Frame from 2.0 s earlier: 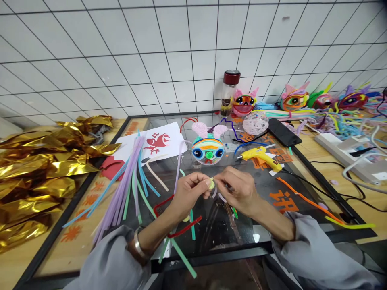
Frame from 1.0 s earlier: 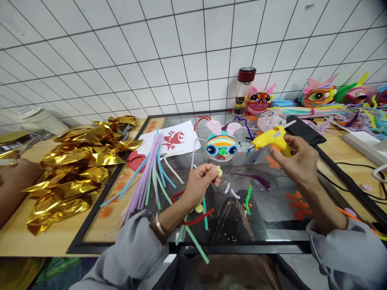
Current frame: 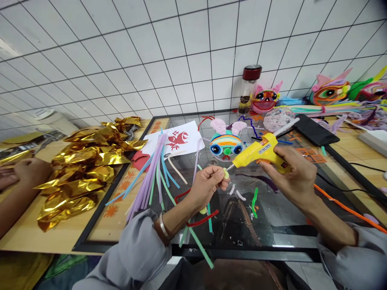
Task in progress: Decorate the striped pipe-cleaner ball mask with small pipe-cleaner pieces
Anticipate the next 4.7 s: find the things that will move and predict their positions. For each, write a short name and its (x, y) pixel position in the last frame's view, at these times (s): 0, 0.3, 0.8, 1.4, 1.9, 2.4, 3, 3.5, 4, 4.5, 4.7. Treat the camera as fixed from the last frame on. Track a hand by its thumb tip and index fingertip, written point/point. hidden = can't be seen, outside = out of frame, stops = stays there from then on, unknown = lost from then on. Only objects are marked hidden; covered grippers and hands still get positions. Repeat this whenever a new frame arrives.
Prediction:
yellow hot glue gun: (259, 152) (259, 152) (260, 152) (260, 152) (261, 153) (262, 153) (262, 153) (262, 154) (262, 154) (288, 138) (288, 140)
right hand: (260, 162)/(268, 153) (261, 161)/(269, 154) (261, 162)/(269, 155) (263, 163)/(270, 156) (263, 163)/(271, 155) (265, 163)/(273, 156) (266, 163)/(274, 158) (266, 164)/(273, 158) (267, 165)/(273, 157) (283, 151)/(293, 140) (283, 149)/(295, 144)

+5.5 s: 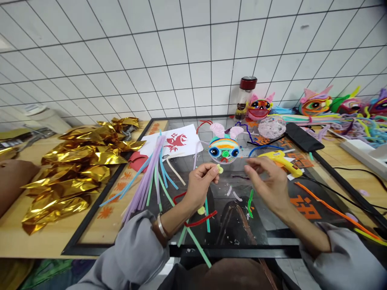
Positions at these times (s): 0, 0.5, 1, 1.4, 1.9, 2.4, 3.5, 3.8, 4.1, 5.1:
pale yellow pipe-cleaner coil: (220, 169) (221, 171) (222, 172) (223, 174) (222, 175) (222, 175) (222, 176) stops
left hand: (219, 167)/(219, 170) (219, 171)/(220, 173) (222, 174)/(221, 173) (222, 175)/(222, 176) (222, 176)/(221, 177) (221, 174)/(220, 176) (221, 176)/(220, 177) (221, 178)/(218, 176) (220, 179)/(220, 180) (222, 181)/(219, 177)
right hand: (249, 165)/(247, 162) (222, 175)/(222, 178) (223, 174)/(222, 180) (224, 176)/(222, 182) (223, 177)/(224, 182) (230, 173)/(231, 177) (229, 179)/(227, 167) (229, 179)/(231, 165) (229, 180)/(232, 166) (229, 179)/(234, 163)

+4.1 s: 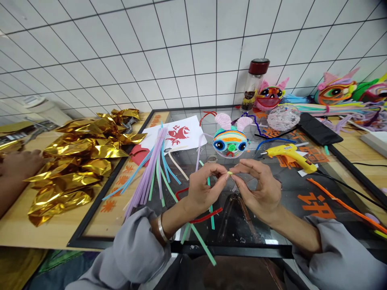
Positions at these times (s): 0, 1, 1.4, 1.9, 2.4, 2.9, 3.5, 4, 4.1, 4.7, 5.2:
left hand: (226, 175)/(226, 176) (228, 178)/(225, 173) (227, 178)/(229, 176) (228, 179)/(228, 174) (228, 175)/(231, 178) (230, 176)/(228, 174) (229, 174)/(232, 177) (232, 174)/(228, 172) (231, 174)/(228, 174) (223, 166)/(227, 171) (231, 175)/(229, 179)

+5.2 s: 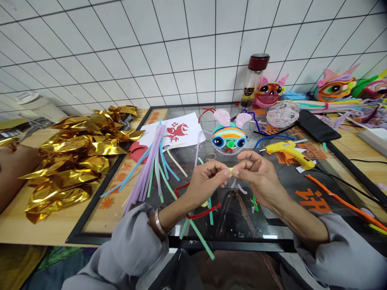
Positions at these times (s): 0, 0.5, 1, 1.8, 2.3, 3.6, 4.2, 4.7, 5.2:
right hand: (233, 171)/(240, 159) (231, 171)/(241, 160) (230, 170)/(241, 161) (230, 170)/(244, 162) (231, 169)/(244, 161) (229, 172)/(244, 162) (228, 172)/(239, 161) (227, 172)/(235, 160) (228, 172)/(230, 159)

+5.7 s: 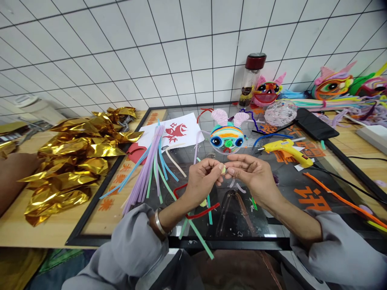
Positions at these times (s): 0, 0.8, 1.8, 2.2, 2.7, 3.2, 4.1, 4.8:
right hand: (227, 169)/(228, 159) (230, 165)/(235, 162) (227, 172)/(222, 166) (231, 168)/(226, 166) (225, 171)/(225, 173) (227, 168)/(230, 174) (232, 166)/(227, 167) (228, 169)/(230, 174)

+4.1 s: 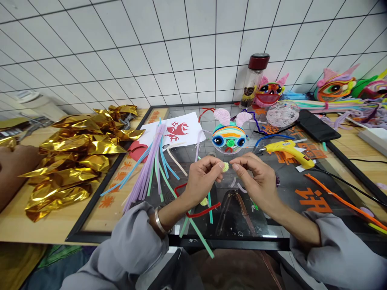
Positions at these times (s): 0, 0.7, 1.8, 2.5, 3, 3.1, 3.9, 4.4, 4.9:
pale yellow pipe-cleaner coil: (226, 167) (229, 168) (226, 162) (227, 164) (228, 164) (229, 164) (226, 170) (226, 174) (225, 180)
left hand: (224, 164)/(223, 170) (228, 169)/(226, 174) (226, 163)/(224, 166) (225, 165)/(224, 169) (228, 166)/(225, 170) (228, 166)/(225, 171) (225, 162)/(223, 169) (210, 193)/(207, 194) (202, 199)/(201, 201)
right hand: (234, 165)/(229, 166) (230, 168)/(232, 173) (231, 165)/(233, 166) (229, 167)/(228, 169) (228, 167)/(228, 169) (228, 166)/(228, 169) (223, 173)/(230, 173) (227, 175)/(230, 176) (226, 182)/(229, 183)

